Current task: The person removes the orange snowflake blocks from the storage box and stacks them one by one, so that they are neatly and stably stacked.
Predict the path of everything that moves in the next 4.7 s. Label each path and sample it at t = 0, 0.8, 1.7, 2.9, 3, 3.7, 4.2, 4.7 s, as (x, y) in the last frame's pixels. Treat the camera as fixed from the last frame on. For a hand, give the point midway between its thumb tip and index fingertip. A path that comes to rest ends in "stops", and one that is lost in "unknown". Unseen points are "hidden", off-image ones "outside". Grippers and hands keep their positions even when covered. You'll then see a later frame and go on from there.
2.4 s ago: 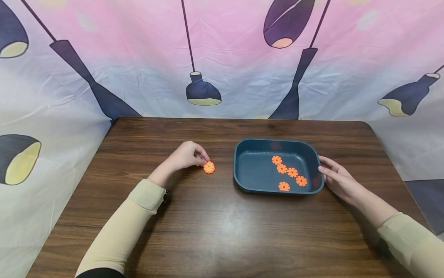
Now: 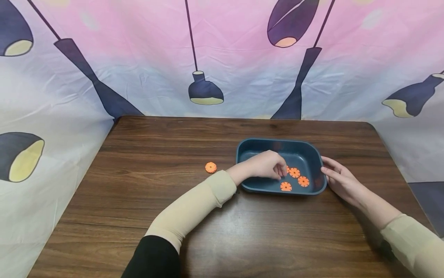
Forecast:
orange snowflake block: (286, 187) (286, 187) (285, 186) (248, 167) (242, 164) (213, 164) (211, 166) (210, 167)
left hand: (278, 178) (282, 187) (281, 184) (242, 162) (237, 160) (207, 160) (204, 162) (204, 162)

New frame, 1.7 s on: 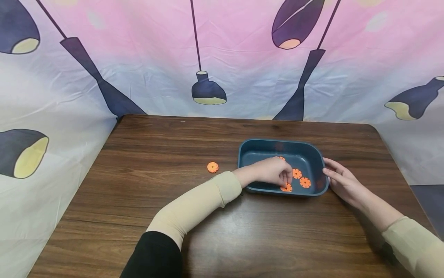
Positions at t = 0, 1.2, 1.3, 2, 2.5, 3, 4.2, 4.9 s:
orange snowflake block: (287, 187) (250, 167) (244, 165) (215, 163) (213, 166) stops
left hand: (283, 185) (245, 162) (239, 160) (209, 160) (207, 161) (206, 162) (222, 152) (256, 153)

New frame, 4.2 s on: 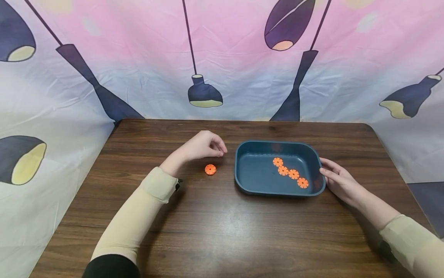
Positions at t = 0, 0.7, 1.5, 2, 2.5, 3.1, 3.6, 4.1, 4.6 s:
orange snowflake block: (283, 171) (283, 171) (283, 171) (283, 171) (283, 171) (283, 171) (281, 171) (278, 175) (271, 168)
left hand: (219, 154) (252, 154) (274, 165) (279, 168) (280, 170) (281, 171) (280, 173) (276, 173) (269, 166)

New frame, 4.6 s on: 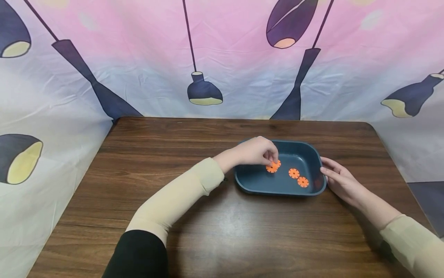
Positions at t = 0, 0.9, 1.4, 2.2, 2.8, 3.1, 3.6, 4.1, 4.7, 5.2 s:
orange snowflake block: (272, 168) (221, 161) (211, 165) stops
left hand: (269, 165) (215, 157) (205, 161) (203, 163) (206, 158) (216, 152) (241, 148) (261, 153) (271, 161) (276, 163)

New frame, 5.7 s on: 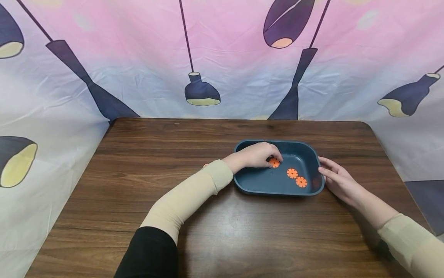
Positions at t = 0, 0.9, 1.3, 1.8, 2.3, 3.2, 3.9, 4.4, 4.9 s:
orange snowflake block: (274, 163) (273, 167) (270, 167) (268, 161) (247, 155) (212, 164) (208, 167) stops
left hand: (273, 164) (273, 169) (270, 168) (265, 161) (243, 152) (206, 160) (201, 162) stops

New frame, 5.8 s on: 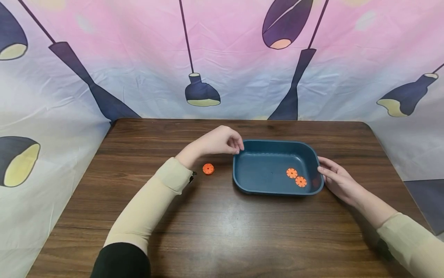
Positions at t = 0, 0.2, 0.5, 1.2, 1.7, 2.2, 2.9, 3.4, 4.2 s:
orange snowflake block: (291, 173) (291, 173) (291, 173) (291, 173) (291, 173) (291, 173) (289, 179) (288, 178) (280, 174)
left hand: (235, 151) (245, 151) (259, 156) (278, 163) (285, 170) (289, 173) (288, 179) (288, 180) (279, 173)

